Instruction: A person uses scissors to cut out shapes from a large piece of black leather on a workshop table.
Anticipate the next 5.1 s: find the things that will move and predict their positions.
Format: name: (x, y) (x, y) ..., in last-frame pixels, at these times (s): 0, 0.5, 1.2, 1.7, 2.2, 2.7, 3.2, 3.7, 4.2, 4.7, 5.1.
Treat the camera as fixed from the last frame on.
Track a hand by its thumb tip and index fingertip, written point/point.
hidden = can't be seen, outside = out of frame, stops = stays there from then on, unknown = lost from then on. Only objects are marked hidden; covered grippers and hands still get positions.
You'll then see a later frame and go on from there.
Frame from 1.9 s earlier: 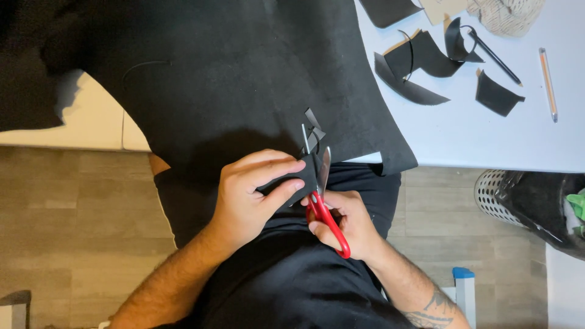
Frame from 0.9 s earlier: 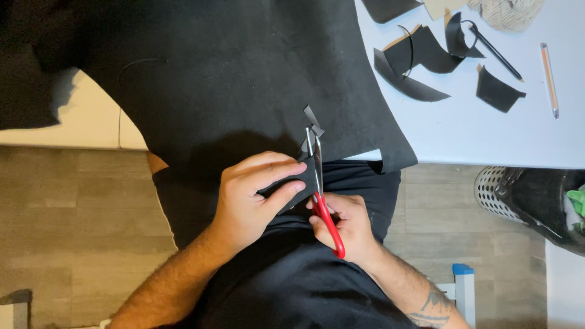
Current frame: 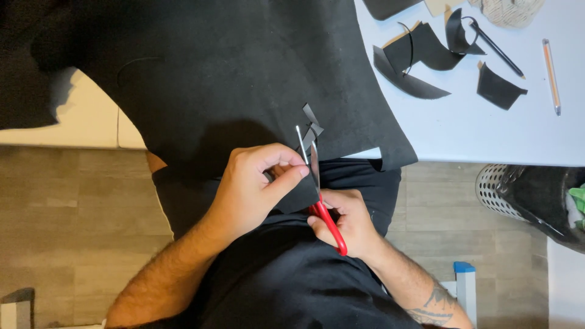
red-handled scissors: (318, 199) (322, 201) (324, 203) (367, 191) (365, 195) outside (458, 189) (454, 192) (439, 190) (366, 199) (325, 223)
large black leather sheet: (246, 69) (246, 69) (246, 69) (246, 69) (246, 69) (246, 69) (246, 69) (246, 69) (246, 69) (237, 59) (263, 30)
small black leather piece: (299, 193) (310, 196) (316, 195) (301, 207) (317, 233) (528, 95) stops
bunch of small leather trimmings: (312, 125) (312, 125) (312, 125) (312, 125) (312, 125) (304, 130) (321, 107) (351, 110) (524, 50) stops
left hand: (303, 166)/(303, 166) (306, 172)/(305, 174) (311, 170)/(309, 173) (307, 177)/(306, 177) (318, 228)/(319, 214) (318, 168)/(318, 128) (312, 128)/(313, 131) (365, 118)/(364, 124) (299, 78)/(285, 20) (193, 79)/(184, 33) (197, 27)/outside
right hand: (312, 217)/(311, 214) (308, 220)/(310, 221) (310, 216)/(308, 218) (331, 209)/(338, 194) (340, 211)/(345, 190) (554, 136)/(583, 133) (424, 184)/(432, 182) (419, 190)/(436, 177) (404, 190)/(418, 177) (343, 212)/(352, 192) (311, 238)/(315, 216)

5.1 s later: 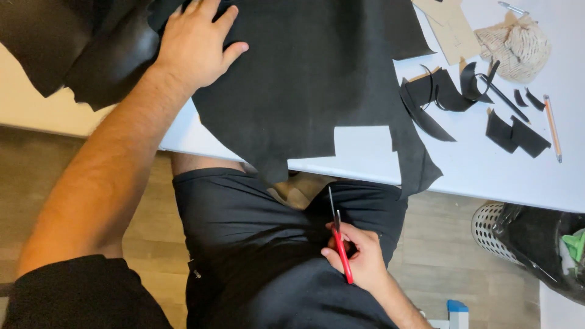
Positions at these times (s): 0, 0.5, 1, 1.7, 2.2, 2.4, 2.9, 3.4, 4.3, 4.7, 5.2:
red-handled scissors: (338, 236) (339, 232) (339, 235) (338, 228) (323, 210) (318, 207) (320, 212) (313, 207) (312, 210) (311, 213) (313, 217)
large black leather sheet: (302, 53) (297, 56) (294, 54) (295, 67) (298, 73) (295, 79) (293, 83) (296, 86) (295, 89) (297, 95) (299, 101)
left hand: (243, 44)/(234, 8) (252, 181)/(230, 156) (305, 179)/(288, 148) (290, 203)/(277, 195) (293, 184)/(295, 204) (289, 188)/(290, 213) (284, 190)/(288, 217) (287, 193)/(287, 221) (281, 190)/(285, 213) stops
right hand: (323, 249)/(329, 228) (322, 248)/(327, 229) (322, 251)/(327, 230) (334, 252)/(327, 238) (325, 239)/(323, 228) (322, 235)/(320, 223) (326, 235)/(325, 231) (316, 229)/(318, 225) (314, 235)/(308, 227) (308, 236)/(301, 228) (312, 234)/(313, 236)

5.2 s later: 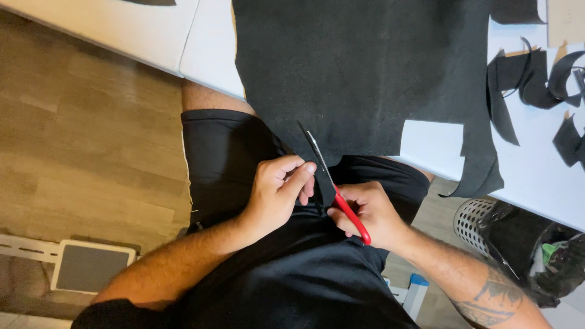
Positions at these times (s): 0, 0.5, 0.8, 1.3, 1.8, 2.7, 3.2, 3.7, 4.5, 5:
large black leather sheet: (364, 53) (358, 67) (357, 73) (355, 77) (355, 78) (352, 87) (351, 88) (353, 88) (348, 91) (354, 93)
left hand: (312, 162)/(311, 190) (306, 153)/(305, 181) (305, 152)/(304, 181) (303, 153)/(303, 182) (298, 152)/(298, 176) (297, 160)/(298, 189) (296, 160)/(298, 189) (295, 159)/(294, 182) (293, 161)/(293, 190) (291, 166)/(293, 186)
right hand: (332, 213)/(333, 214) (332, 221)/(330, 215) (327, 211)/(322, 200) (328, 210)/(328, 206) (329, 211)/(335, 213) (330, 216)/(332, 210) (328, 214)/(336, 214) (332, 222)/(340, 219) (326, 214)/(334, 215) (329, 226)/(334, 222)

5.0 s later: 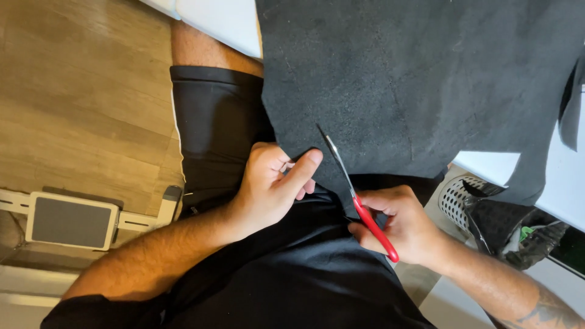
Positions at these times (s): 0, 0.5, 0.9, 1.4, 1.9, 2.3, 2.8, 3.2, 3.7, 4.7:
red-handled scissors: (356, 200) (356, 195) (355, 196) (355, 200) (352, 190) (352, 193) (349, 190) (350, 194) (342, 182) (342, 188)
left hand: (315, 156)/(313, 179) (317, 166)/(317, 186) (316, 165)/(313, 189) (303, 152)/(287, 182) (308, 156)/(290, 194) (309, 157)/(289, 196) (305, 154)/(294, 188) (301, 144)/(286, 174) (304, 148)/(284, 181) (294, 141)/(279, 177)
right hand: (349, 226)/(355, 222) (356, 229)/(352, 216) (352, 225)/(350, 214) (355, 224)/(354, 224) (357, 230)/(349, 211) (349, 234)/(346, 208) (353, 222)/(354, 217) (350, 231)/(348, 213) (330, 216)/(332, 200) (322, 221)/(324, 203)

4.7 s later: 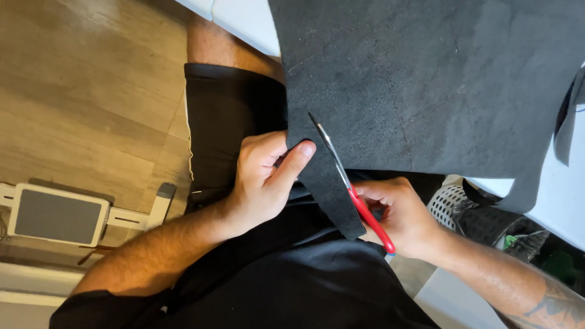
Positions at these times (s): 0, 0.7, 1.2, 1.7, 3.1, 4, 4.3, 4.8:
red-handled scissors: (352, 191) (350, 187) (349, 191) (347, 192) (338, 183) (332, 174) (325, 159) (327, 161)
large black leather sheet: (424, 79) (420, 80) (418, 81) (417, 79) (418, 64) (415, 62) (414, 58) (414, 53)
long black leather strip: (324, 185) (324, 188) (319, 189) (317, 187) (307, 189) (300, 191) (299, 186) (299, 184)
left hand: (309, 143)/(292, 178) (316, 149)/(295, 185) (312, 150)/(292, 183) (303, 137)/(283, 174) (290, 129)/(276, 171) (287, 130)/(269, 171) stops
right hand: (331, 222)/(333, 205) (342, 214)/(337, 200) (337, 215)/(338, 212) (336, 223)/(338, 215) (336, 216)/(339, 211) (330, 202)/(331, 199) (330, 197)/(335, 195) (327, 191)/(334, 193)

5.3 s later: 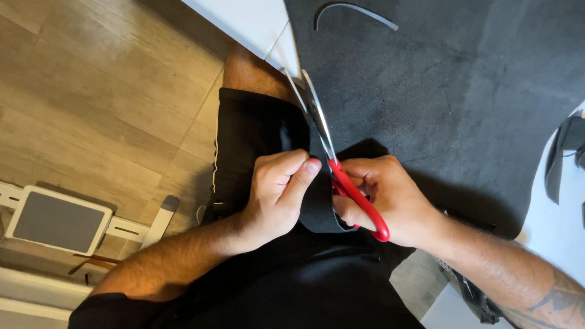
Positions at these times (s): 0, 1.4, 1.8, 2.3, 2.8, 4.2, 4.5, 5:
red-handled scissors: (335, 166) (475, 202) outside outside (434, 244) outside outside (550, 203)
large black leather sheet: (433, 99) (562, 33) (562, 33) (507, 31) (528, 64) (537, 60) (549, 42) outside
long black leather strip: (317, 201) (493, 235) outside outside stops
left hand: (313, 155)/(290, 190) (467, 227)/(460, 214) (397, 172)/(399, 117) (392, 61)/outside (331, 150)/(333, 143) (409, 70)/outside (424, 17)/outside outside
right hand: (334, 205)/(345, 207) (429, 222)/(442, 225) outside (579, 260)/(568, 242) (408, 255)/(407, 247) outside (570, 201)/outside (510, 186)/(580, 177)

